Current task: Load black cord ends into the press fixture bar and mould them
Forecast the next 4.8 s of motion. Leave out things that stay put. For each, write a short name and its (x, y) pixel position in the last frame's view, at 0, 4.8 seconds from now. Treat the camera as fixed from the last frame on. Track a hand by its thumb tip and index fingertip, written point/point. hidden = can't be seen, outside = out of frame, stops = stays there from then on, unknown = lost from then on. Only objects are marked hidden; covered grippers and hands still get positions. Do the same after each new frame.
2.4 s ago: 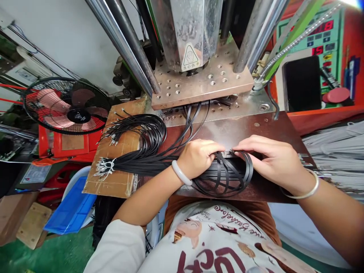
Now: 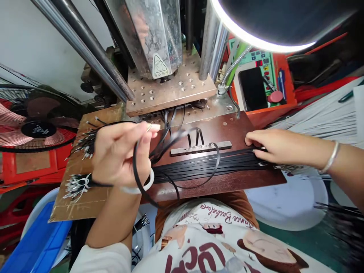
bunch of flat black cords: (169, 125) (109, 135)
right hand: (254, 147)/(255, 148) (220, 149)/(218, 146)

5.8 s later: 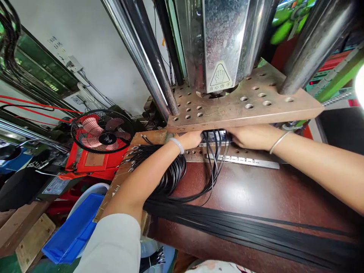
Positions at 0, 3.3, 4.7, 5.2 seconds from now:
slotted metal fixture bar: (243, 160) (243, 160) hidden (250, 208)
bunch of flat black cords: (213, 167) (229, 187) stops
bunch of flat black cords: hidden hidden (262, 223) (215, 186)
left hand: (199, 135)/(211, 124) outside (276, 215)/(309, 223) (247, 168)/(248, 170)
right hand: (232, 134)/(220, 128) outside (298, 215)/(269, 197) (263, 203)/(257, 190)

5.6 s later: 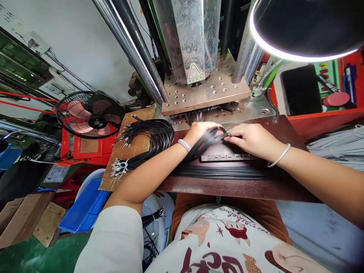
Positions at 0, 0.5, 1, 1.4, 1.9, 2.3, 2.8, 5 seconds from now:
slotted metal fixture bar: (227, 158) (236, 156) (238, 156) (236, 156) (244, 156) (242, 157) (236, 157) (234, 156)
bunch of flat black cords: (204, 142) (230, 174) (233, 187) (232, 183) (236, 181) (237, 182) (238, 184) (236, 180)
left hand: (220, 132)/(223, 130) (223, 150)/(232, 151) (235, 160)/(234, 162) (220, 148)/(219, 147) (219, 155)/(226, 156) (226, 158)/(227, 161) (212, 151)/(210, 152) (220, 162)/(219, 156)
right hand: (224, 138)/(227, 143) (248, 155)/(239, 157) (247, 160)/(240, 162) (252, 154)/(245, 158) (277, 162)/(272, 159) (268, 153)/(260, 153) (264, 153)/(258, 154) unknown

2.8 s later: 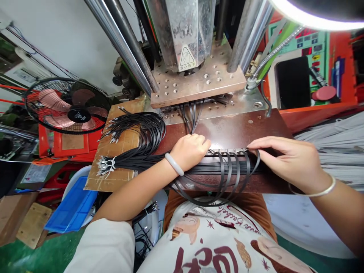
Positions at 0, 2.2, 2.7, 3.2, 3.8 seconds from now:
bunch of flat black cords: (191, 120) (191, 120) (204, 127) (218, 135) (215, 133)
left hand: (204, 145)/(202, 146) (212, 158)/(211, 151) unknown

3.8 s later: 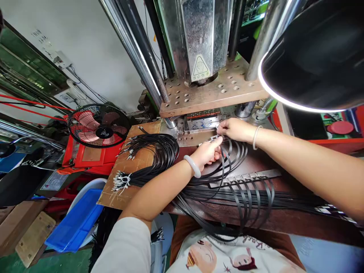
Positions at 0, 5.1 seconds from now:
slotted metal fixture bar: (212, 140) (223, 143)
left hand: (218, 135)/(223, 156) (174, 214)/(179, 208)

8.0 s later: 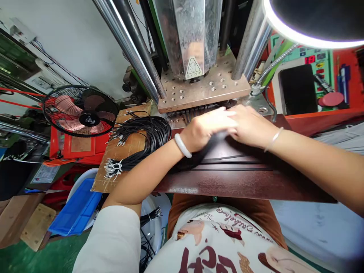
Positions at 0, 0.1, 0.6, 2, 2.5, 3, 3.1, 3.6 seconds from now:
slotted metal fixture bar: (215, 120) (215, 120) (215, 120) (232, 151) (230, 152) (225, 153) stops
bunch of flat black cords: (206, 148) (195, 132) (196, 141) (232, 174) (233, 174) (226, 174) (223, 175) (220, 173)
left hand: (237, 138)/(248, 138) (224, 116)/(227, 117) (218, 123)/(220, 122) (226, 151)/(232, 151) (214, 150)/(211, 151) (205, 144)/(211, 146) (202, 142)/(208, 144) (203, 142)/(209, 142)

